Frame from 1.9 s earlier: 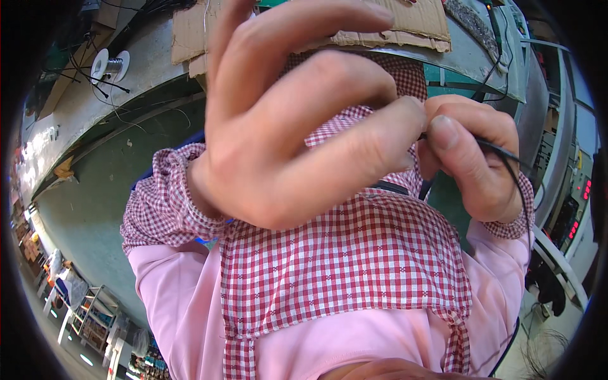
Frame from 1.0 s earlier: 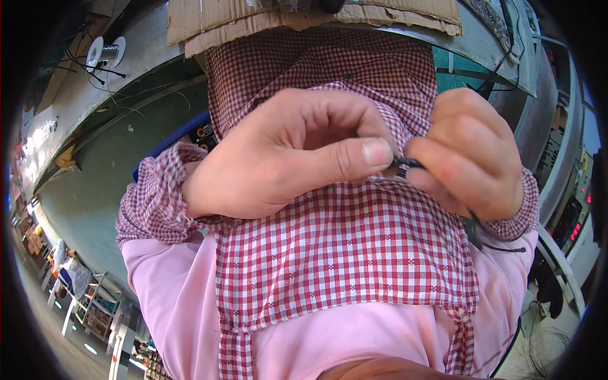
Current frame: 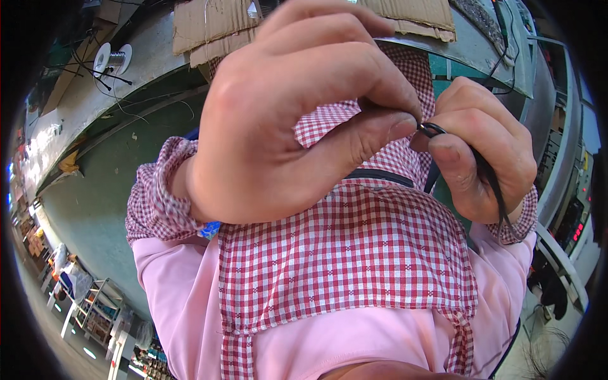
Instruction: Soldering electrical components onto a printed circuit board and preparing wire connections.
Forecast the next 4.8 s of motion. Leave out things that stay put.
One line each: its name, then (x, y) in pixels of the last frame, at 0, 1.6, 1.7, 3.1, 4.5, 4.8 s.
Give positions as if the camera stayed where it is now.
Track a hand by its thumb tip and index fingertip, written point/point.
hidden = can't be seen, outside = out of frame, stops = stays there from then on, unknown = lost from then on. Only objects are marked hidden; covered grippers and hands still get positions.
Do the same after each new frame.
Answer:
black wire with stripped end: (489, 174) (499, 150) (501, 148) (489, 151) (500, 141) (495, 171)
black wire with stripped end: (492, 185) (503, 156) (505, 155) (493, 157) (504, 147) (498, 176)
left hand: (407, 165)/(414, 127) (380, 142)/(410, 112) (379, 136)/(410, 108) (389, 138)/(406, 108) (388, 145)/(401, 108) (401, 127)/(360, 161)
right hand: (440, 156)/(433, 128) (461, 135)/(438, 162) (463, 132)/(439, 164) (445, 158)/(425, 156) (449, 144)/(434, 155) (435, 177)/(433, 149)

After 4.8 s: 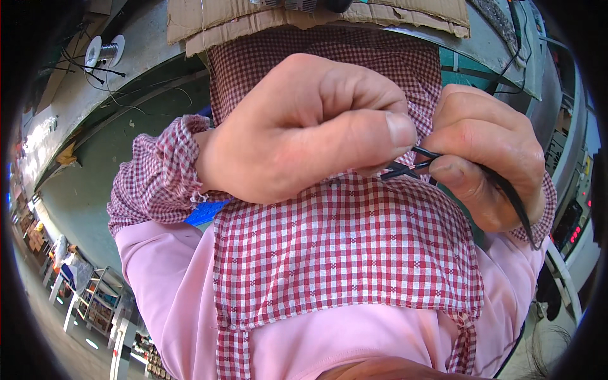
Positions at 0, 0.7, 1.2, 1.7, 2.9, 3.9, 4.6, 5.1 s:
green circuit board with large capacitors: (313, 5) (313, 5) (313, 5) (313, 5) (313, 5) (313, 5) outside (134, 13)
black wire with stripped end: (501, 180) (515, 139) (504, 153) (549, 128) (500, 99) (493, 94) (438, 64) (437, 33)
black wire with stripped end: (503, 187) (518, 151) (506, 163) (552, 138) (505, 110) (496, 100) (434, 76) (459, 86)
left hand: (397, 123)/(349, 159) (375, 68)/(393, 70) (410, 108)/(405, 100) unknown
right hand: (433, 181)/(433, 148) (462, 118)/(456, 98) (447, 123)/(452, 100) (529, 89)/(505, 88) (471, 96)/(488, 65) (470, 86)/(480, 68) (452, 85)/(449, 60) (491, 70)/(456, 25)

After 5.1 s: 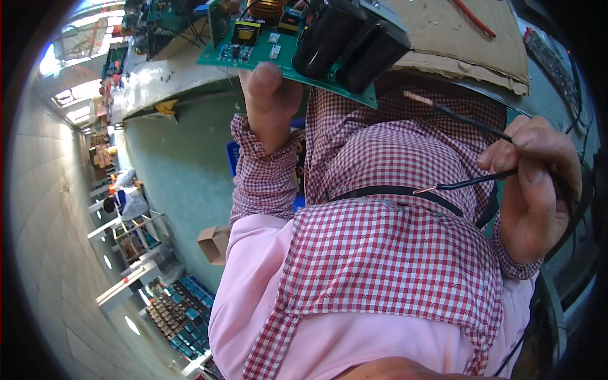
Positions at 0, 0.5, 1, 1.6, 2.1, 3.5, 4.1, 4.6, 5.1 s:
green circuit board with large capacitors: (304, 40) (321, 66) (330, 73) (326, 80) (323, 82) (359, 60) (368, 64) (356, 64) (343, 70)
black wire with stripped end: (503, 136) (463, 115) (436, 109) (434, 120) (435, 125) (419, 157) (390, 130) (388, 133) (388, 137)
black wire with stripped end: (508, 174) (474, 166) (450, 156) (448, 164) (448, 168) (415, 207) (428, 173) stops
left hand: (259, 69)/(274, 11) (302, 105)/(303, 84) (334, 105)/(325, 89) (337, 110)/(330, 92) (336, 112)/(329, 93) (305, 114)/(291, 95) (315, 117)/(302, 96) stops
right hand: (533, 164)/(515, 132) (491, 166)/(467, 106) (458, 141)/(445, 99) (465, 154)/(455, 111) (467, 159)/(453, 115) (452, 224)/(428, 179) (424, 172)/(386, 126) (422, 174)/(387, 129) (415, 182)/(394, 134)

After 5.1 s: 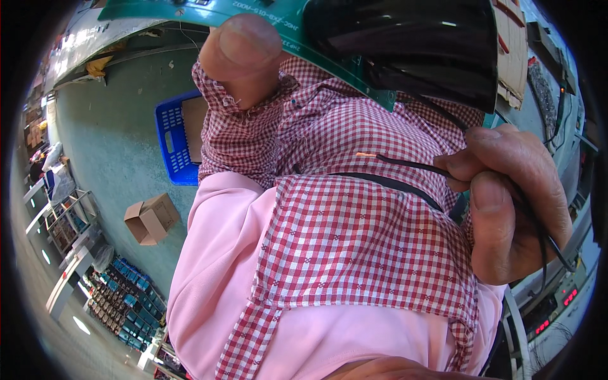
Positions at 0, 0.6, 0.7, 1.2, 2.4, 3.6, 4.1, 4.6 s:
green circuit board with large capacitors: (318, 27) (301, 31) (307, 31) (353, 37) (348, 32) (383, 18) outside outside
black wire with stripped end: (462, 125) (466, 119) (468, 115) (495, 110) (540, 122) (562, 98) hidden hidden
black wire with stripped end: (513, 190) (528, 179) (530, 179) (528, 155) (528, 112) (529, 64) outside (335, 108)
left hand: (275, 74)/(264, 44) (276, 73)/(268, 43) (278, 73)/(270, 43) (277, 75)/(269, 44) (280, 67)/(277, 37) (283, 47)/(283, 10) outside outside
right hand: (484, 192)/(477, 127) (500, 174)/(485, 111) (507, 169)/(491, 111) (492, 133)/(483, 91) (503, 141)/(501, 108) (481, 53)/(478, 25) outside unknown

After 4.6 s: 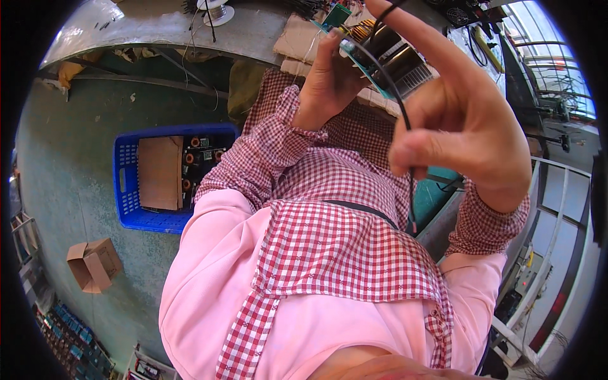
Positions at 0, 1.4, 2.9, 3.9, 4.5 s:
green circuit board with large capacitors: (375, 52) (380, 82) (405, 122) hidden hidden
black wire with stripped end: (382, 15) (280, 61) (280, 118) hidden hidden
black wire with stripped end: (406, 119) (521, 151) (493, 153) (495, 153) (497, 147)
left hand: (329, 29)/(371, 28) (293, 56)/(369, 46) (259, 95)/(308, 68) unknown
right hand: (436, 105)/(369, 12) (548, 183)/(535, 143) (477, 167)/(469, 131) (485, 165)/(468, 136) (487, 163)/(467, 133)

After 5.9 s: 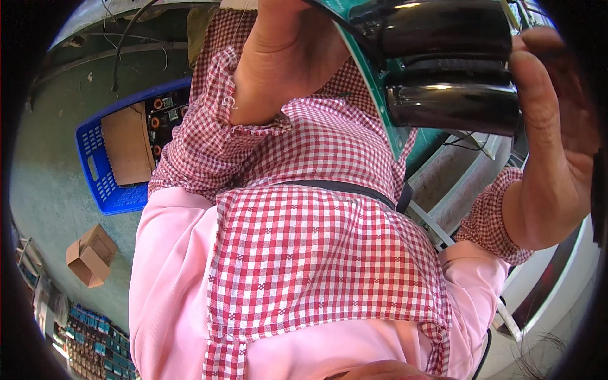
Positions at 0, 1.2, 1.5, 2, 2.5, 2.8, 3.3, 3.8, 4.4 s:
green circuit board with large capacitors: (418, 52) outside outside (441, 7) (409, 29) (392, 18) outside outside (315, 4)
black wire with stripped end: (138, 15) outside outside outside (158, 6) outside outside (213, 11) (256, 22)
black wire with stripped end: (516, 19) hidden hidden hidden (533, 76) hidden hidden hidden hidden
red-handled cutting pliers: hidden hidden hidden hidden hidden (474, 7) outside (420, 88) (392, 67)
right hand: (555, 110)/(537, 87) outside outside unknown

